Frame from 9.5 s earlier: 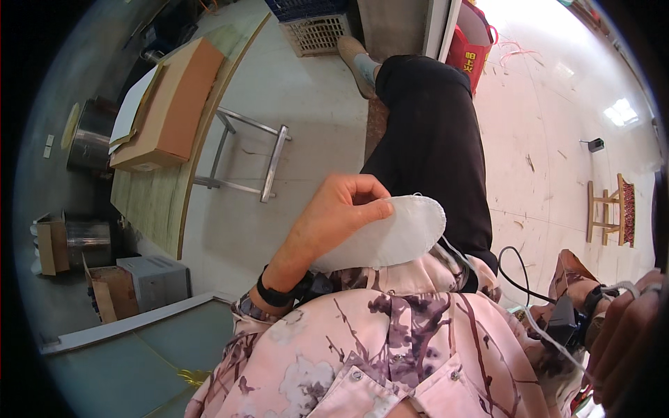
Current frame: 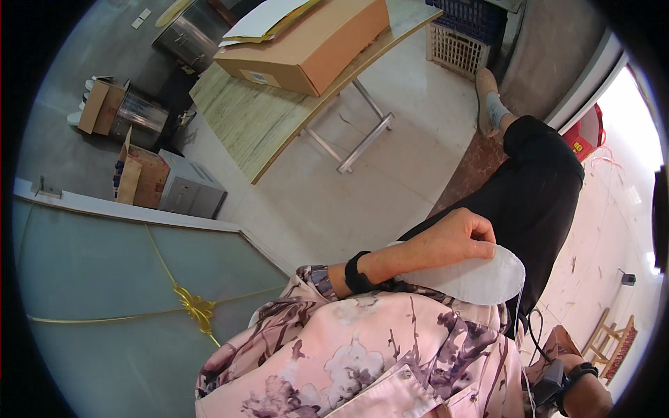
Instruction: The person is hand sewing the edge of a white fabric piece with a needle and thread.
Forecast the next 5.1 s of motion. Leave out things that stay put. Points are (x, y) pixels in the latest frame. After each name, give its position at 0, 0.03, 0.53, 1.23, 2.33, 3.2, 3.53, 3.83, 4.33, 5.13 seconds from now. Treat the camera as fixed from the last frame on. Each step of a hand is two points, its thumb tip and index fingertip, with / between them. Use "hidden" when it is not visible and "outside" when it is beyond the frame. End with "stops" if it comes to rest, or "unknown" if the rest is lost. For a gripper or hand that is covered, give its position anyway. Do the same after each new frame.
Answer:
white insole-shaped fabric piece: (465, 277) (465, 277) (463, 279) (465, 277) (463, 277) (462, 276) (474, 269) (479, 275) (487, 285) (482, 286)
needle with white thread: hidden hidden hidden hidden hidden hidden hidden (532, 287) (525, 276) (520, 275)
small dark-handled awl: hidden hidden hidden hidden hidden hidden hidden (552, 303) (539, 313) (530, 311)
left hand: (491, 255)/(487, 256) (491, 255)/(488, 256) (492, 257)/(487, 255) (490, 256)/(488, 255) (488, 256)/(485, 256) (487, 255)/(484, 256) (496, 254)/(494, 251) (498, 253)/(497, 252) (503, 266)/(501, 265) (498, 270)/(499, 267)

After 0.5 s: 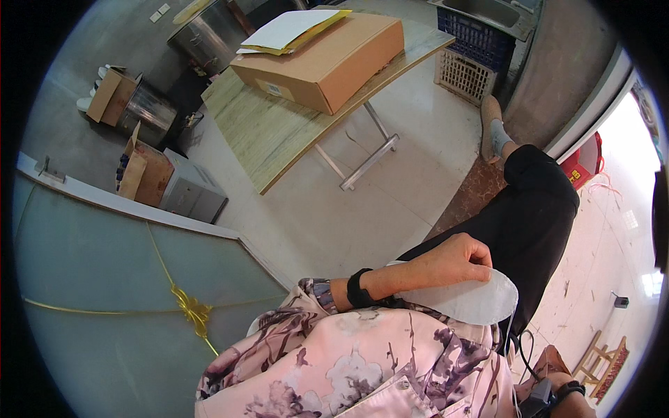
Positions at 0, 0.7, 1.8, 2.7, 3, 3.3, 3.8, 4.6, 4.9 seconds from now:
white insole-shaped fabric piece: (460, 298) (462, 296) (459, 296) (459, 295) (471, 289) (475, 295) (482, 304) (477, 305) (489, 301)
needle with white thread: hidden hidden hidden hidden hidden (525, 307) (519, 297) stops
small dark-handled awl: hidden hidden hidden hidden hidden (544, 322) (531, 331) (523, 329) hidden
left hand: (488, 278)/(484, 276) (486, 277)/(484, 276) (485, 277)/(482, 277) (483, 276)/(481, 277) (493, 275)/(490, 272) (495, 274)/(493, 274) (498, 287)/(497, 285) (494, 290)/(494, 288) (499, 293)/(499, 289)

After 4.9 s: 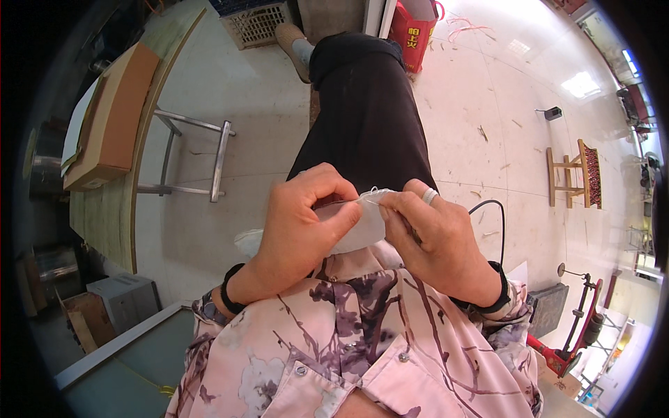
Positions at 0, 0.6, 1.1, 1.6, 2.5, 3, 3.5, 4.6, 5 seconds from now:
white insole-shaped fabric piece: (345, 225) (341, 228) (342, 236) (344, 239) (351, 250) (352, 254) (352, 260) (355, 263) (359, 261)
needle with white thread: (371, 199) (368, 205) (367, 199) (376, 220) (532, 146) (387, 229) (385, 238) (392, 240) (397, 223)
left hand: (353, 208)/(349, 204) (359, 216)/(355, 215) (365, 216)/(361, 212) (360, 231)/(358, 227) (372, 231)/(373, 228) (373, 234)/(372, 231) (376, 246)/(376, 242) (377, 250)/(374, 247) (371, 245)/(371, 239)
right hand: (391, 215)/(386, 204) (377, 217)/(386, 217) (376, 200)/(372, 181) (379, 213)/(384, 228) (562, 122)/(561, 129) (395, 231)/(381, 235) (386, 235)/(406, 252) (394, 233)/(402, 249) (411, 215)/(401, 224)

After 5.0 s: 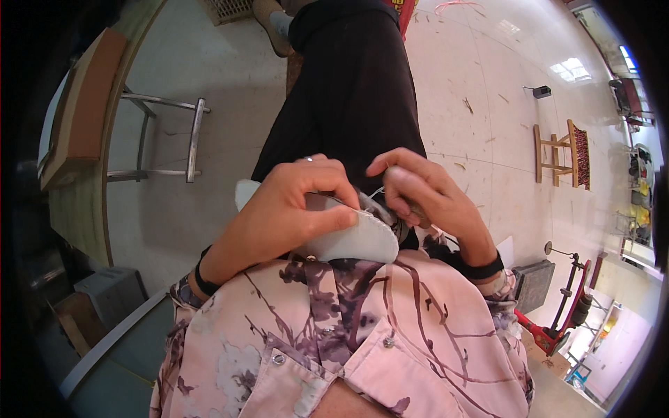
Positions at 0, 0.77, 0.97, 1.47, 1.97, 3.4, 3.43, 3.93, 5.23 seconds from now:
white insole-shaped fabric piece: (334, 236) (333, 234) (332, 235) (330, 235) (330, 238) (314, 244) (314, 244) (319, 229) (325, 229)
needle with white thread: (376, 193) (364, 212) (363, 210) (361, 205) (360, 201) (357, 238) (357, 237) (358, 264) (348, 234)
small dark-handled awl: hidden hidden hidden hidden hidden (411, 235) (413, 233) (404, 250) (392, 233)
left hand: (348, 218)/(348, 212) (337, 219)/(339, 209) (338, 217)/(340, 210) (339, 218)/(339, 211) (347, 221)/(345, 213) (332, 254)/(332, 247) (332, 255)/(332, 248) (317, 279)/(318, 272) (326, 282)/(325, 277)
right hand: (393, 185)/(382, 195) (390, 231)/(386, 220) (386, 225)/(381, 219) (380, 220)/(377, 209) (375, 208)/(373, 198) (374, 237)/(368, 229) (378, 238)/(372, 228) (373, 271)/(360, 262) (359, 246)/(359, 235)

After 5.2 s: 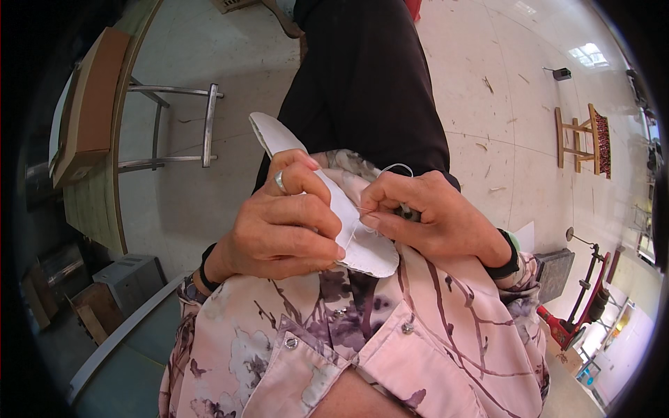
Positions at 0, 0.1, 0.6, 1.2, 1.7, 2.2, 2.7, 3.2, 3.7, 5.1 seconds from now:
white insole-shaped fabric piece: (337, 207) (336, 207) (336, 207) (328, 205) (357, 175) (349, 183) (334, 160) (315, 165) (325, 149) (341, 155)
needle with white thread: (361, 213) (361, 213) (362, 211) (374, 213) (400, 158) (423, 103) (392, 189) (436, 157) (359, 238) (359, 128)
small dark-handled awl: (408, 212) (408, 213) (407, 214) (433, 217) (455, 171) (453, 120) (425, 217) (490, 180) hidden (422, 161)
left hand: (337, 264)/(335, 258) (336, 264)/(336, 259) (334, 258)/(333, 259) (352, 215)/(357, 206) (371, 162)/(373, 154) (365, 157)/(358, 152) (338, 117)/(332, 121) (321, 130)/(315, 130) (331, 114)/(328, 112) (343, 138)/(347, 128)
right hand: (372, 225)/(373, 214) (374, 223)/(375, 211) (373, 218)/(377, 206) (382, 241)/(386, 206) (413, 175)/(415, 165) (413, 110)/(407, 122) (405, 226)/(396, 203) (458, 168)/(452, 163) (401, 239)/(391, 209) (389, 137)/(382, 122)

